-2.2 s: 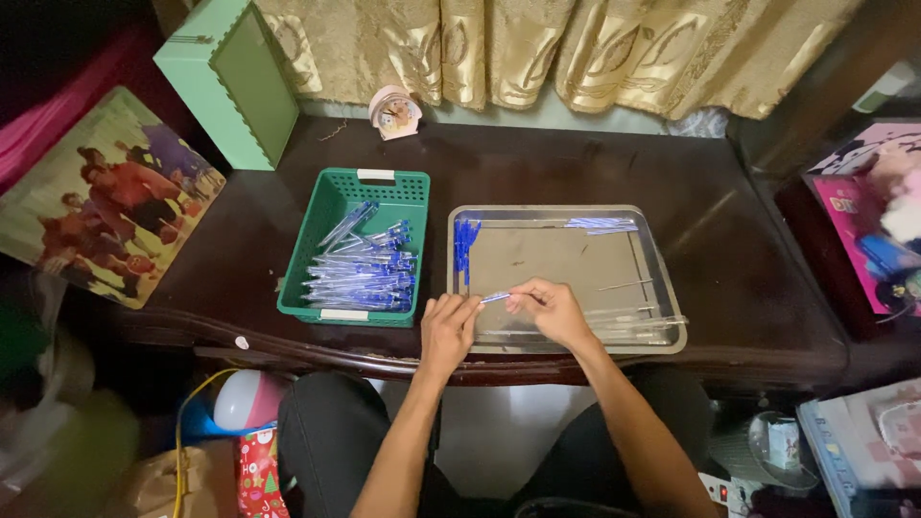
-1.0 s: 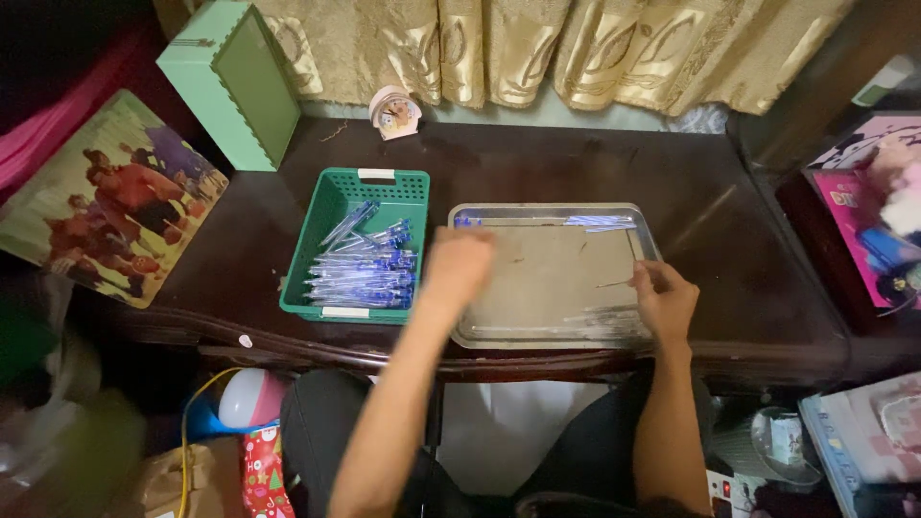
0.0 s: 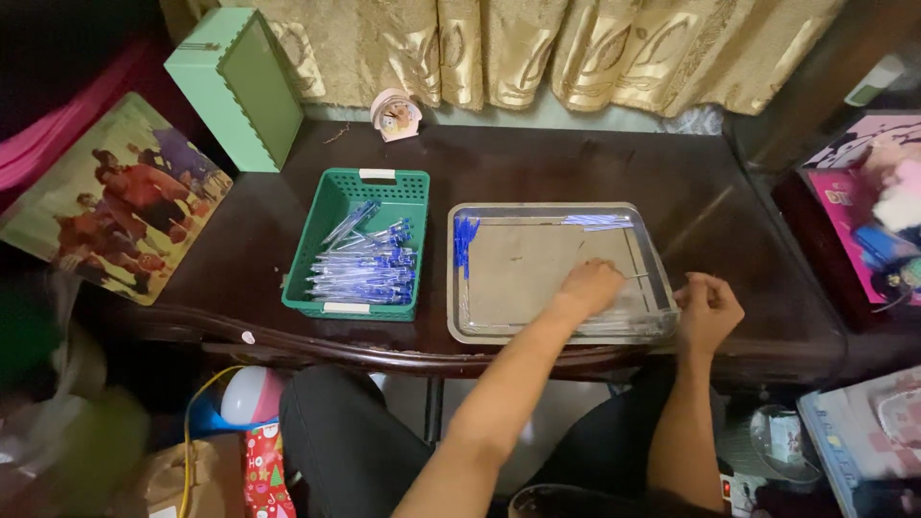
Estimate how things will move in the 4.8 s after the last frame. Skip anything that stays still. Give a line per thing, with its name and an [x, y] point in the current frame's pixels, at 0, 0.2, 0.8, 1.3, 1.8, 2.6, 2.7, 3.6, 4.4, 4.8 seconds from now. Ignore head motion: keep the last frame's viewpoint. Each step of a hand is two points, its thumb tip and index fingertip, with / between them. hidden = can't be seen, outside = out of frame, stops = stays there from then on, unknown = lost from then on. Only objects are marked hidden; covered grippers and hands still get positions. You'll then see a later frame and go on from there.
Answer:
clear pen barrel: hidden [583, 255] [488, 277] [491, 280] [490, 283] [492, 290] [481, 288] [457, 275] [460, 279] [467, 285]
thin ink refill: [633, 276] [633, 276] [614, 279] [541, 272] [529, 277] [513, 287] [521, 281] [601, 241] stops
left hand: [608, 292]/[612, 286] [567, 268]/[577, 249] [491, 284]/[494, 280] [493, 288]/[491, 288] [489, 291]/[487, 290] [490, 296]/[487, 293] [483, 296]/[479, 296] [449, 286]/[456, 278] [454, 290]/[458, 281] [458, 293]/[467, 282]
right hand: [694, 273]/[688, 274] [663, 272]/[662, 267] [620, 282]/[620, 280] [563, 286]/[540, 268] [555, 286]/[522, 277] [543, 303]/[515, 289] [553, 292]/[529, 280] [615, 246]/[612, 238] [499, 332]/[500, 327] [506, 298]/[501, 291]

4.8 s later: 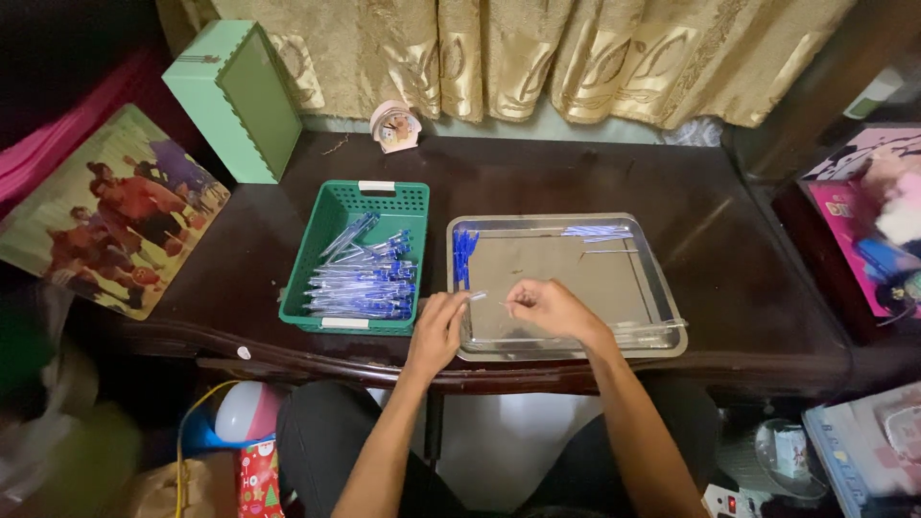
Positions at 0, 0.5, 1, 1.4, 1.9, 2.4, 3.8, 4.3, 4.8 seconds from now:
right hand: [511, 311]/[507, 304] [504, 300]/[496, 293] [500, 308]/[496, 289] [517, 319]/[514, 281] [501, 308]/[496, 286] [550, 318]/[542, 330] [582, 287]/[580, 277] [611, 249]/[604, 246] [605, 252]/[601, 253]

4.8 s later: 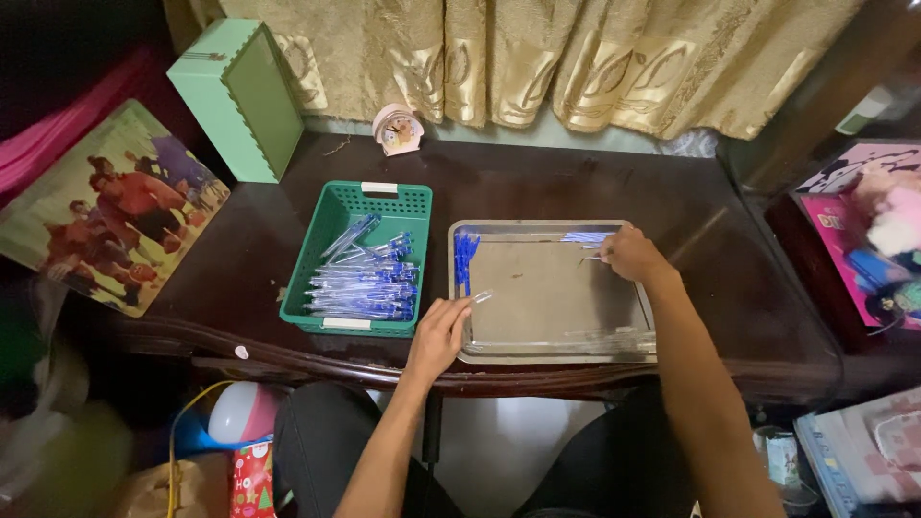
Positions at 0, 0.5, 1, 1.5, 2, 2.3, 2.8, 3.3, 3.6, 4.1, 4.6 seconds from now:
thin ink refill: [599, 258] [539, 281] [513, 298] [501, 303] hidden hidden hidden hidden hidden hidden hidden
blue pen top: hidden hidden hidden hidden hidden hidden hidden [494, 273] [514, 283] [513, 300] [505, 302]
right hand: [603, 260]/[599, 260] [546, 284]/[527, 279] [537, 298]/[517, 297] [521, 303]/[503, 300] [494, 295]/[482, 265] [489, 269]/[483, 255] [460, 290]/[471, 281] [495, 289]/[496, 282] [512, 290]/[505, 280] [510, 308]/[509, 300] [506, 305]/[494, 292]

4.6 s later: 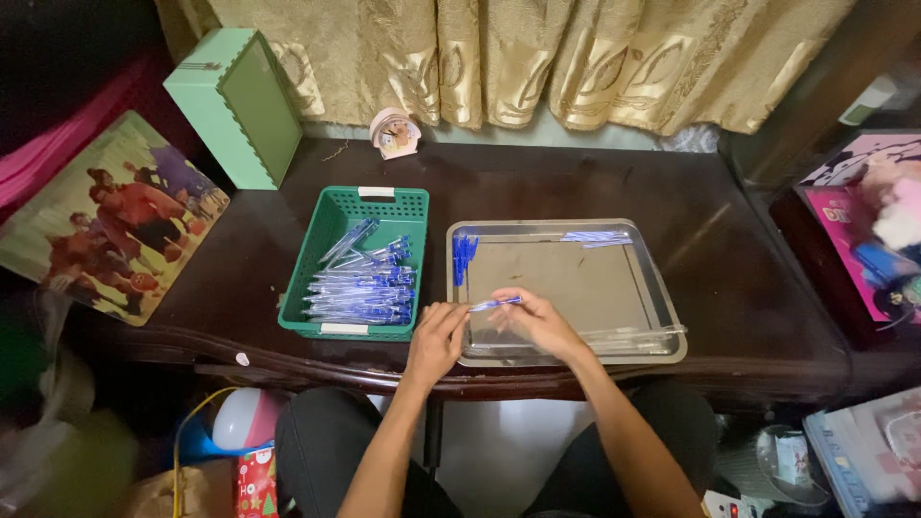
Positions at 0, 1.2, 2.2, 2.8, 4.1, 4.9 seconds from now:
blue pen top: [505, 302] [486, 313] [491, 312] [490, 310] [488, 308] [496, 310]
right hand: [506, 306]/[493, 293] [495, 316]/[475, 302] [504, 314]/[497, 305] [500, 310]/[495, 307] [496, 306]/[489, 308] [567, 270]/[561, 266]

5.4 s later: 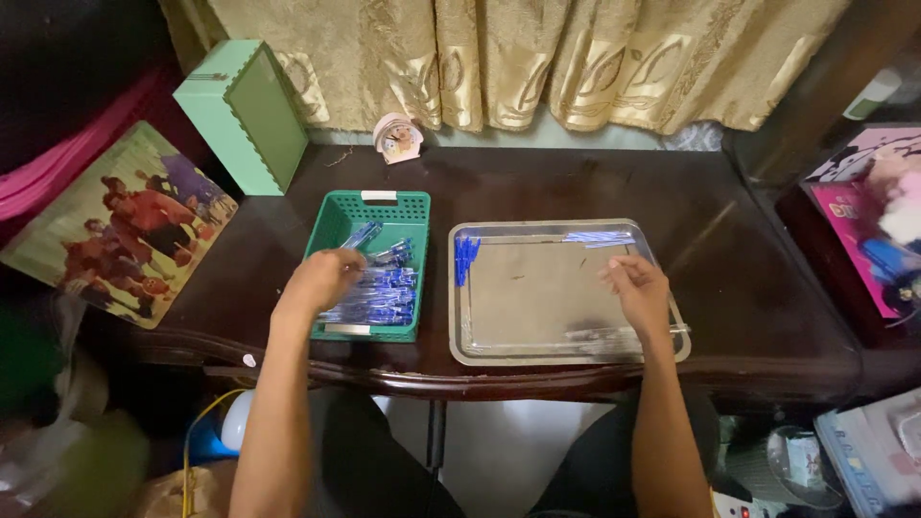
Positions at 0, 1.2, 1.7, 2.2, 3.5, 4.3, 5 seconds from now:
clear pen barrel: hidden hidden hidden [576, 315] [475, 299] [484, 303] [479, 295]
left hand: [355, 275]/[361, 273] [615, 326]/[607, 321] [605, 334]/[603, 333] [569, 311]/[573, 307] [474, 306]/[472, 298] [481, 309]/[483, 305] [472, 303]/[474, 295]
right hand: [611, 264]/[609, 260] [636, 271]/[636, 269] [630, 273]/[630, 271] [627, 274]/[627, 270] [520, 301]/[515, 299] [506, 303]/[495, 296] [553, 265]/[549, 259]

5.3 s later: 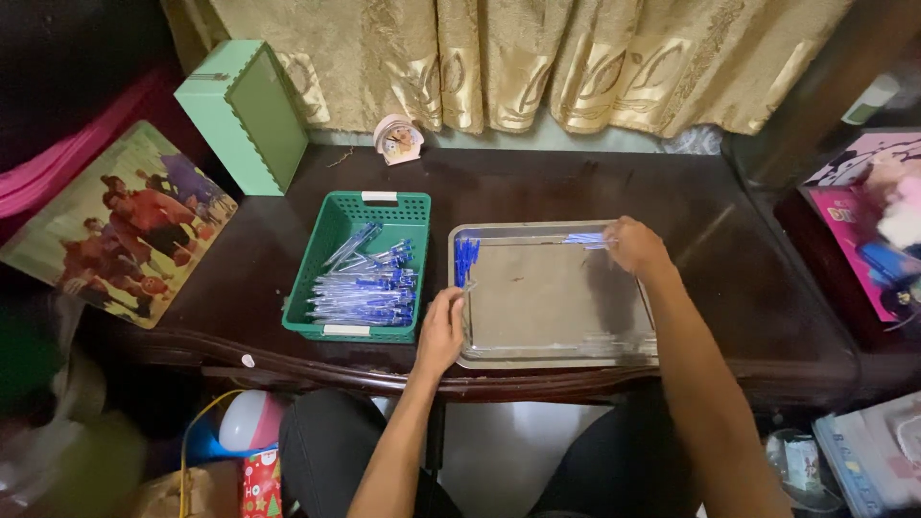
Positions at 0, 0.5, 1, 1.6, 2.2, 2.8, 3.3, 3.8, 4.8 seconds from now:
clear pen barrel: [465, 289] [466, 290] [477, 294] [483, 297] [485, 298] [481, 298] [473, 295] [474, 296] [480, 300]
thin ink refill: hidden [598, 252] [538, 267] [509, 290] [508, 290] hidden hidden hidden hidden
blue pen top: hidden hidden hidden hidden hidden hidden hidden [481, 254] [509, 293]
left hand: [459, 300]/[462, 290] [462, 300]/[463, 291] [471, 305]/[475, 295] [477, 307]/[481, 298] [477, 308]/[482, 299] [476, 307]/[481, 298] [468, 304]/[469, 295] [468, 305]/[469, 298] [476, 308]/[477, 301]
right hand: [611, 245]/[608, 240] [603, 249]/[602, 249] [550, 270]/[541, 269] [522, 285]/[518, 289] [524, 287]/[519, 290] [488, 279]/[480, 248] [485, 247]/[483, 229] [488, 256]/[480, 249] [518, 291]/[503, 286]

